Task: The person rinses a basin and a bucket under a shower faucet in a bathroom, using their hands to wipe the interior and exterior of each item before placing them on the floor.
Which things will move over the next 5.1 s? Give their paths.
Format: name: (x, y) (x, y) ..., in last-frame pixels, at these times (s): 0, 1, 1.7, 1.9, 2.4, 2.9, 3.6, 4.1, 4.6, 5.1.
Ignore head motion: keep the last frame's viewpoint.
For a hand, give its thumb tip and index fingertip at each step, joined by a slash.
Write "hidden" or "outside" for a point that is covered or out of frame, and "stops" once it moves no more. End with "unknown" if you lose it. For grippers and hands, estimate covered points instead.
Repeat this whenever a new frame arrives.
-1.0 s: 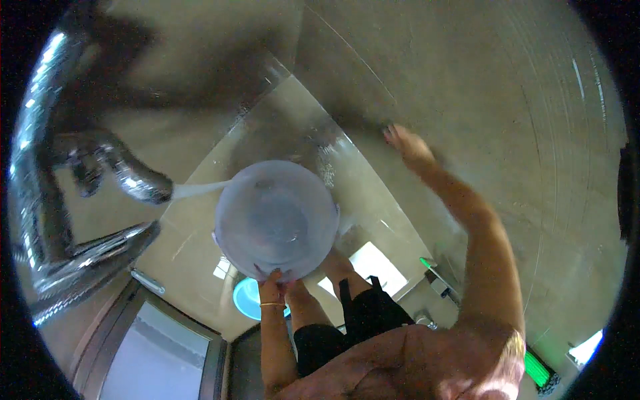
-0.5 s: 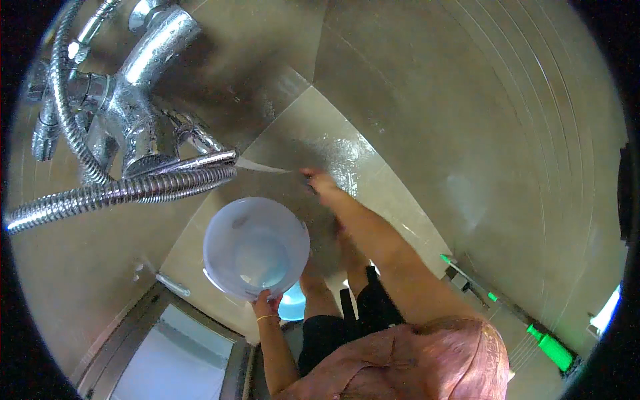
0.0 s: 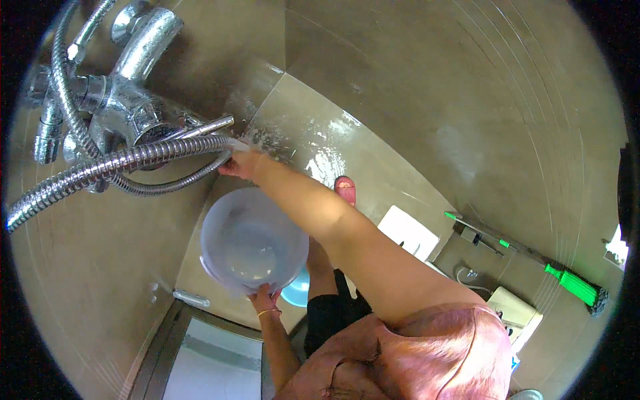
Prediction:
translucent white plastic bucket: (254, 241) (284, 191) (290, 246) (282, 267) (293, 206) (401, 170) (352, 153) (334, 155) (309, 132) (282, 135)
chrome faucet lever: (198, 130) (198, 130) (198, 130) (198, 130) (198, 130) (198, 130) (176, 164) (181, 166) stops
small dark scrubber: hidden hidden hidden hidden hidden (404, 182) (365, 172) (353, 179) (352, 158) (381, 186)
left hand: (266, 285)/(250, 281) (286, 217)/(279, 215) (234, 277)/(242, 280) (217, 291)/(230, 293) (255, 275)/(249, 269) (295, 154)/(293, 122) (222, 113)/(221, 97) (318, 181)/(298, 190) (307, 176)/(311, 178) (290, 160)/(283, 169)
right hand: (227, 139)/(225, 143) (314, 222)/(313, 214) (319, 212)/(317, 214) (316, 226)/(312, 231) (304, 221)/(303, 218) (398, 199)/(396, 197) (367, 188)/(363, 187) (361, 194)/(359, 191) (349, 180)/(344, 170) (376, 186)/(373, 179)

